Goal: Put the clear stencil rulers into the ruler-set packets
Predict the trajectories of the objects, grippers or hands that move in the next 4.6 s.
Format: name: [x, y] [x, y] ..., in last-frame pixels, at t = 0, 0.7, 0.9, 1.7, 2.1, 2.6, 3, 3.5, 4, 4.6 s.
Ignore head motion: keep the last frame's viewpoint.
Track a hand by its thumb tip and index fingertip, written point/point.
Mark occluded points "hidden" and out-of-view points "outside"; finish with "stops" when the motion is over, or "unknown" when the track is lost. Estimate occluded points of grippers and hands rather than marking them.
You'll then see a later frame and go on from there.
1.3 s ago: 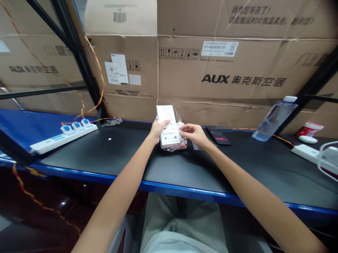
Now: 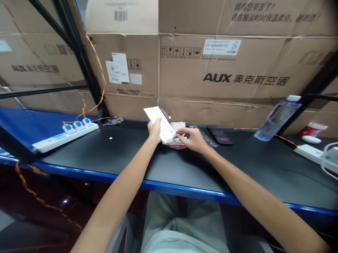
white ruler-set packet in clear sleeve: [160, 124] [164, 121] [163, 120] [162, 122] [174, 130] [177, 134] [179, 134] [183, 135] [171, 128] [162, 135]
clear stencil ruler: [170, 125] [170, 121] [165, 119] [163, 122] hidden hidden hidden hidden hidden hidden
left hand: [162, 119]/[162, 118] [170, 120]/[167, 117] [168, 115]/[166, 115] [162, 113]/[162, 115] [175, 123]/[176, 121] [180, 129]/[181, 126] [182, 131]/[182, 125] [182, 132]/[182, 125] [170, 128]/[168, 126] [161, 133]/[158, 133]
right hand: [179, 136]/[176, 135] [180, 132]/[178, 128] [180, 132]/[178, 126] [178, 135]/[178, 126] [182, 123]/[181, 126] [181, 126]/[181, 131] [180, 129]/[181, 132] [180, 129]/[181, 131] [190, 125]/[189, 126] [193, 136]/[193, 134]

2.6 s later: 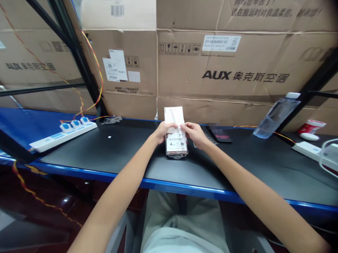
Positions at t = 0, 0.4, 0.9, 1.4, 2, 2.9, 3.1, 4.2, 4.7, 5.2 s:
white ruler-set packet in clear sleeve: [175, 131] [178, 132] [181, 132] [170, 126] [161, 134] [161, 134] [161, 134] [161, 134] [161, 134] hidden
red and white ruler-set packet: [179, 135] [179, 135] [179, 135] [179, 135] [179, 135] [179, 135] [179, 133] [177, 125] [181, 123] [176, 122]
clear stencil ruler: hidden hidden hidden hidden [195, 136] [194, 135] [195, 135] [183, 130] [188, 126] [186, 122]
left hand: [179, 128]/[180, 124] [181, 130]/[181, 123] [182, 130]/[181, 123] [169, 127]/[167, 124] [160, 132]/[157, 131] [171, 129]/[167, 128] [178, 135]/[172, 130] [174, 130]/[174, 125] [177, 128]/[177, 125] [180, 128]/[177, 121]
right hand: [180, 125]/[181, 129] [179, 127]/[180, 130] [180, 127]/[180, 130] [189, 123]/[189, 124] [192, 134]/[192, 132] [193, 135]/[194, 131] [194, 132]/[195, 128] [181, 135]/[181, 128] [186, 129]/[188, 122] [184, 127]/[189, 120]

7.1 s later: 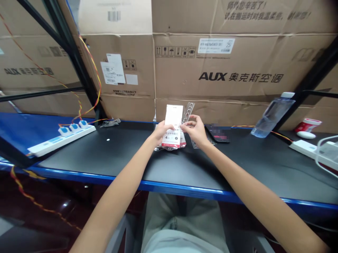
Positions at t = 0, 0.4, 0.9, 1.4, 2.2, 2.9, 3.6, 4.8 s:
clear stencil ruler: [186, 120] [185, 121] [184, 123] [186, 122] [184, 123] [181, 121] [179, 122] [174, 122]
right hand: [181, 126]/[190, 118] [183, 124]/[187, 118] [182, 129]/[186, 118] [183, 128]/[190, 112] [183, 130]/[186, 113] [183, 127]/[188, 111] [183, 126]/[183, 112] [181, 126]/[183, 120]

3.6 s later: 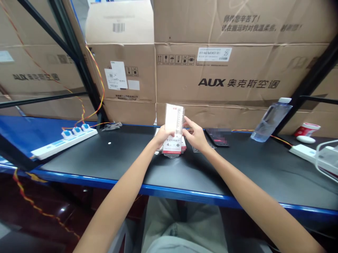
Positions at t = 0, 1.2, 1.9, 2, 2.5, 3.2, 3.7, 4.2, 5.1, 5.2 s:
red and white ruler-set packet: [173, 130] [174, 132] [173, 136] [173, 137] [174, 138] [176, 139] [172, 135] [173, 138] stops
clear stencil ruler: [179, 126] [175, 126] [170, 129] [169, 129] [171, 130] hidden hidden hidden hidden hidden
left hand: [174, 136]/[178, 129] [178, 133]/[180, 128] [178, 132]/[179, 129] [178, 132]/[180, 130] [179, 134]/[181, 131] [179, 126]/[186, 134] [176, 127]/[177, 126] [179, 133]/[178, 127] [182, 135]/[181, 126] [182, 135]/[181, 127]
right hand: [183, 130]/[183, 116] [181, 130]/[183, 124] [178, 137]/[179, 133] [177, 137]/[179, 134] [178, 139]/[176, 134] [175, 137]/[178, 140] [183, 130]/[186, 128] [180, 132]/[181, 132] stops

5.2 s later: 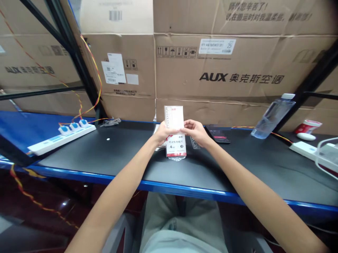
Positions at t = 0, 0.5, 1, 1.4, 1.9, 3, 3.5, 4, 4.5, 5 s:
red and white ruler-set packet: [175, 131] [153, 131] [158, 135] [158, 136] [150, 137] stops
red and white ruler-set packet: hidden [176, 135] [176, 135] [176, 135] [179, 133] [178, 127] [178, 126] [176, 127] [173, 131] [170, 128]
clear stencil ruler: hidden [193, 138] [192, 136] [195, 133] [189, 131] [184, 125] [185, 126] [190, 118] [189, 124] [187, 134]
left hand: [182, 131]/[181, 122] [158, 128]/[157, 124] [162, 133]/[155, 125] [162, 133]/[157, 127] [181, 141]/[176, 136] [179, 122]/[169, 119] [179, 124]/[172, 120] [177, 124]/[172, 123] [178, 128]/[171, 126] [175, 126]/[168, 124]
right hand: [180, 129]/[183, 126] [189, 133]/[189, 130] [191, 137]/[192, 135] [195, 136]/[193, 134] [184, 136]/[186, 136] [183, 125]/[182, 126] [181, 126]/[182, 126] [186, 130]/[185, 121] [187, 130]/[186, 124] [179, 136]/[180, 137]

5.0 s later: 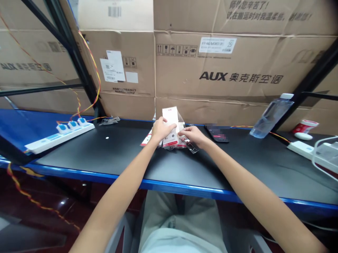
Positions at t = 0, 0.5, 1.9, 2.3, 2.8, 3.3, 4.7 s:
red and white ruler-set packet: [170, 127] [169, 128] [173, 135] [174, 136] [173, 135] [174, 133] [175, 132]
left hand: [175, 125]/[168, 123] [173, 124]/[166, 123] [178, 129]/[172, 129] [180, 130]/[174, 130] [177, 128]/[170, 128] [178, 126]/[170, 125] [180, 128]/[174, 121]
right hand: [179, 135]/[180, 136] [182, 129]/[182, 127] [182, 130]/[181, 126] [182, 129]/[184, 131] [177, 131]/[178, 138] [179, 130]/[177, 133] [181, 130]/[184, 122]

